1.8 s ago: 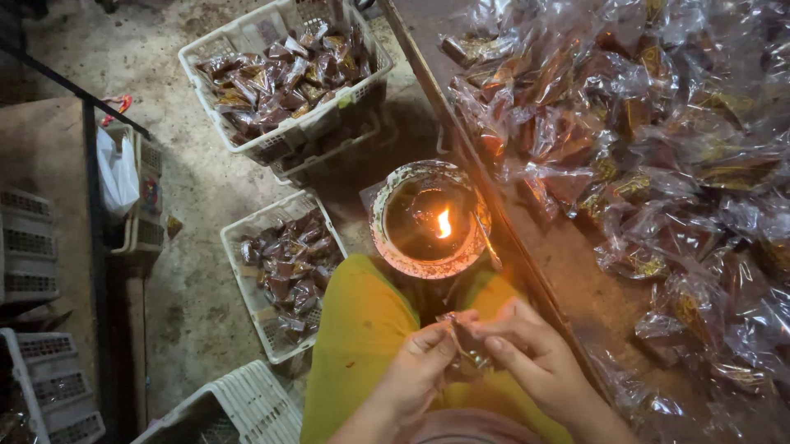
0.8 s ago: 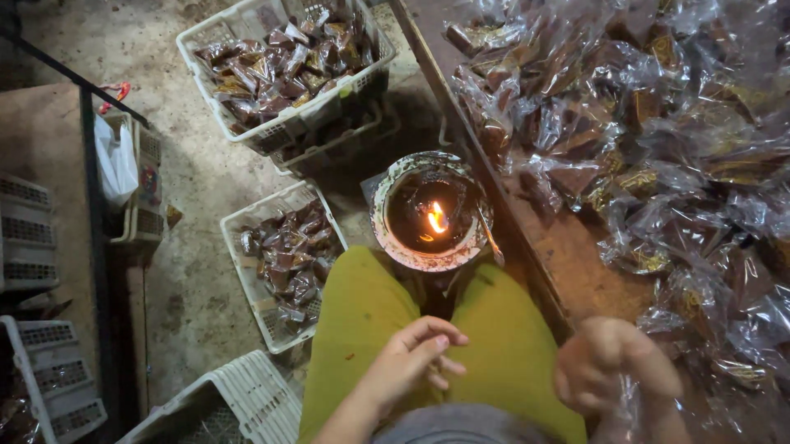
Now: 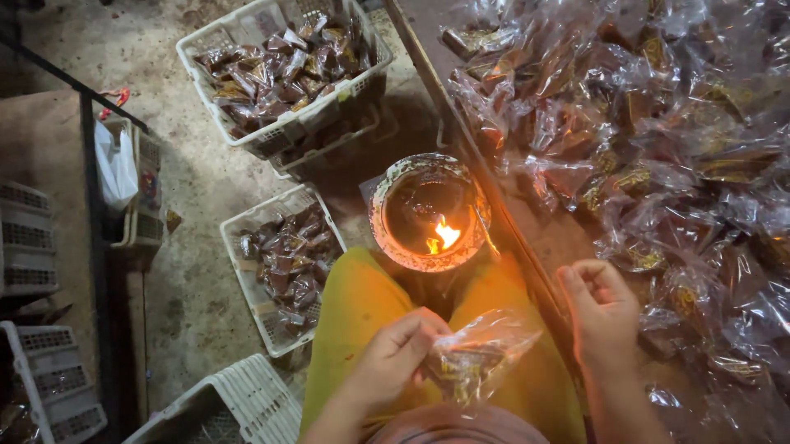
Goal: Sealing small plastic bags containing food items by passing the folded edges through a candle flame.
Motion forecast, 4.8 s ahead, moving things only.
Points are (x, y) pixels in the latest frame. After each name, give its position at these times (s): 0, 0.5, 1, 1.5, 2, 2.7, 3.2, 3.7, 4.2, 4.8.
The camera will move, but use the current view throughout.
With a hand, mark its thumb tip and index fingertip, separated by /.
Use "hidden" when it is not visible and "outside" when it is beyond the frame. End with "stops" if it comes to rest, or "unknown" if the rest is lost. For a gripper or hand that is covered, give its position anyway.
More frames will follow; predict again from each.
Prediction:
clear bag of brown food: (475, 355) (465, 343) (446, 329) (445, 276) (453, 317) hidden hidden hidden hidden hidden
clear bag of brown food: (562, 179) (562, 179) (562, 179) (562, 179) (562, 179) (562, 180) (483, 342) (462, 336) (436, 339) (444, 281)
left hand: (431, 330)/(447, 344) (429, 321)/(428, 328) (456, 330)/(458, 320) (450, 290)/(451, 293) (433, 340)/(442, 287) (422, 332)/(429, 319) (455, 339)/(455, 337) (420, 329)/(423, 328) (447, 326)/(433, 326) (440, 308)/(441, 297)
right hand: (566, 276)/(571, 275) (516, 332)/(502, 331) (485, 362)/(479, 333) (446, 252)/(441, 256) (474, 282)/(473, 281) (560, 207)/(560, 197) (506, 302)/(512, 267) (489, 347)/(480, 344) (463, 373)/(463, 359) (458, 264)/(448, 265)

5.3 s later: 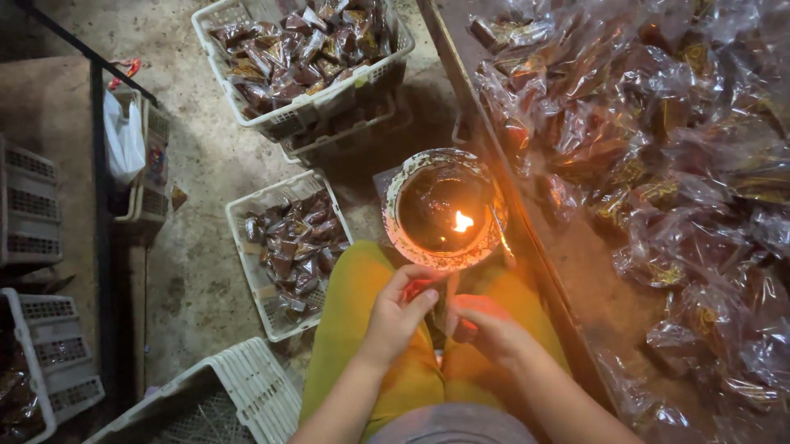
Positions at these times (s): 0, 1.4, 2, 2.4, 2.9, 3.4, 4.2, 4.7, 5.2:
clear bag of brown food: (562, 197) (480, 334) (495, 335) (476, 353) (474, 361) (452, 321) (450, 294) (297, 239) hidden
left hand: (433, 298)/(435, 277) (476, 343)/(467, 305) (469, 350)/(471, 330) (460, 344)/(461, 355) (463, 357)/(474, 308) (451, 348)/(455, 327) (448, 319)/(436, 265) (306, 295)/(285, 284) (326, 294)/(306, 283)
right hand: (459, 309)/(458, 322) (539, 304)/(543, 293) (515, 339)/(540, 274) (496, 358)/(510, 298) (490, 342)/(507, 338) (509, 320)/(505, 269) (468, 289)/(463, 275) (747, 344)/(710, 310) unknown

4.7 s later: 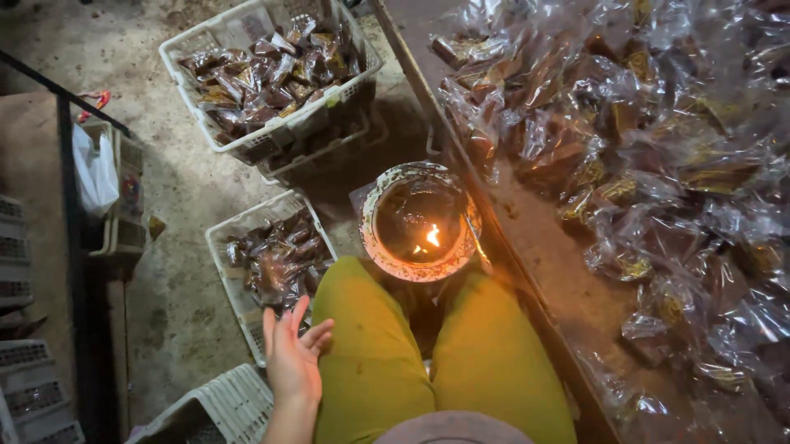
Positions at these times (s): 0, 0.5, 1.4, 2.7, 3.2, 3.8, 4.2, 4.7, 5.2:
clear bag of brown food: hidden hidden (537, 315) (442, 353) (442, 342) (438, 347) (430, 333) (450, 291) (417, 337)
left hand: (291, 321)/(269, 311) (311, 318)/(291, 309) (446, 349)/(442, 309) (412, 319)/(427, 337) (411, 313)/(405, 285) (457, 363)/(449, 341) (416, 310)/(427, 321) (457, 330)/(445, 303) (422, 340)/(401, 286)

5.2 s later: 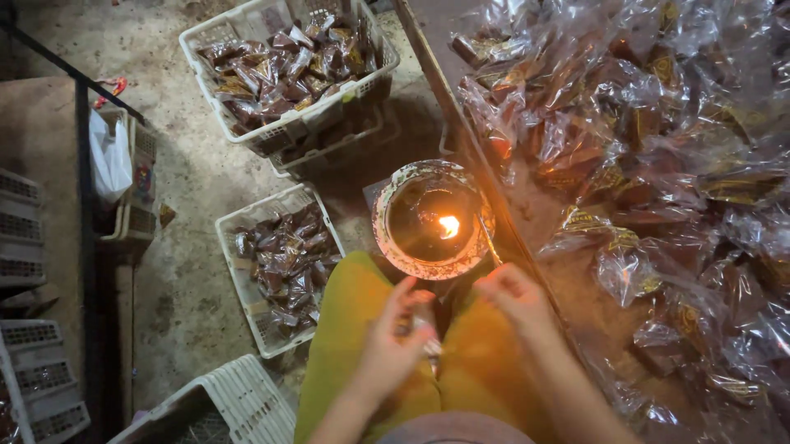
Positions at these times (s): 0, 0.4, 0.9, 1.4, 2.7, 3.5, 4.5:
clear bag of brown food: (422, 331) (305, 258) hidden hidden hidden hidden hidden
clear bag of brown food: (583, 227) (588, 230) (478, 336) (456, 346) (462, 276) (447, 309) hidden
clear bag of brown food: (627, 273) (627, 273) (627, 273) (627, 273) (627, 273) (627, 273) (502, 330)
left hand: (427, 333)/(408, 278) (315, 294)/(300, 272) (451, 321)/(455, 299) (437, 316)/(439, 333) (414, 298)/(417, 275) (438, 335)/(440, 277) (445, 314)/(470, 311)
right hand: (484, 289)/(491, 291) (584, 251)/(583, 243) (525, 327)/(524, 265) (498, 315)/(495, 307) (474, 307)/(480, 288) (462, 318)/(473, 321) (565, 331)/(554, 329)

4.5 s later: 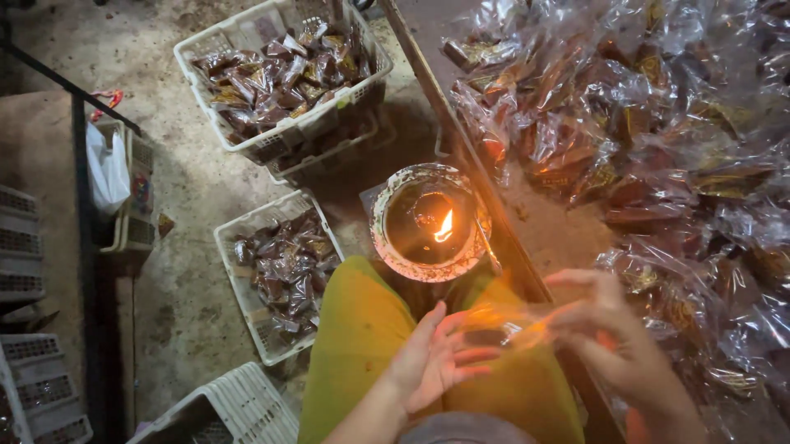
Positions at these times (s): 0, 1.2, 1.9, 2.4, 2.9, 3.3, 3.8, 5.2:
clear bag of brown food: (500, 331) (445, 329) (434, 316) (459, 270) (440, 316) (316, 254) hidden hidden
clear bag of brown food: hidden (627, 273) (627, 273) (627, 273) (627, 273) (617, 264) (526, 336) (472, 374)
left hand: (443, 316)/(468, 312) (443, 344)/(430, 294) (422, 303)/(424, 307) (454, 332)/(465, 329) (434, 321)/(432, 289) (313, 299)/(324, 288) (467, 347)/(470, 310) (464, 357)/(477, 362)
right hand: (562, 329)/(551, 328) (483, 334)/(464, 329) (459, 335)/(450, 311) (459, 262)/(462, 274) (461, 317)/(468, 332) (580, 298)/(580, 271) (552, 316)/(548, 308) (487, 367)/(479, 363)

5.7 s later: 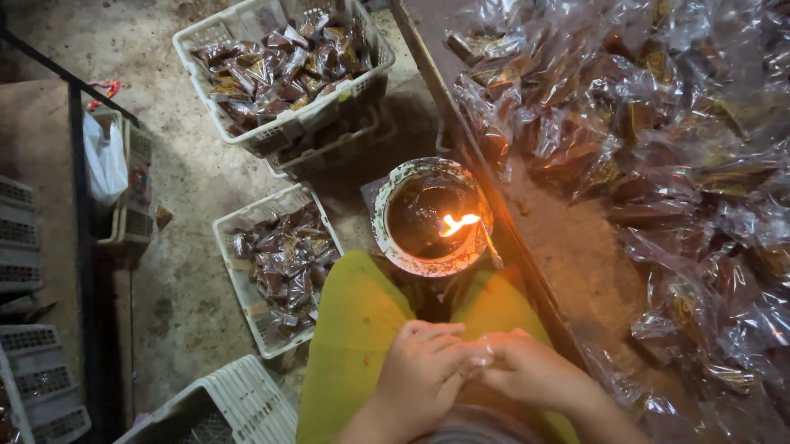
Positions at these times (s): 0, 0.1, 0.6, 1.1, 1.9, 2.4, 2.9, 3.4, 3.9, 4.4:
clear bag of brown food: (476, 363) (475, 358) (471, 354) (515, 349) (474, 305) (451, 311) (461, 262) (440, 287) (344, 259) hidden
clear bag of brown food: (650, 248) (650, 248) (650, 248) (650, 248) (650, 248) (650, 248) (650, 248) (650, 248) (650, 248) (507, 307)
left hand: (465, 364)/(478, 351) (470, 362)/(471, 331) (447, 363)/(441, 358) (486, 396)/(471, 391) (454, 328)/(452, 293) (465, 341)/(466, 308) (408, 294)/(415, 291) (441, 308)/(442, 289) (347, 295)/(321, 266) (472, 348)/(463, 287)
right hand: (474, 378)/(467, 372) (486, 363)/(463, 363) (484, 360)/(490, 357) (547, 292)/(553, 289) (512, 310)/(492, 305) (455, 322)/(446, 319) (466, 256)/(458, 261) (469, 285)/(469, 285) (594, 267)/(609, 253) (567, 322)/(560, 311)

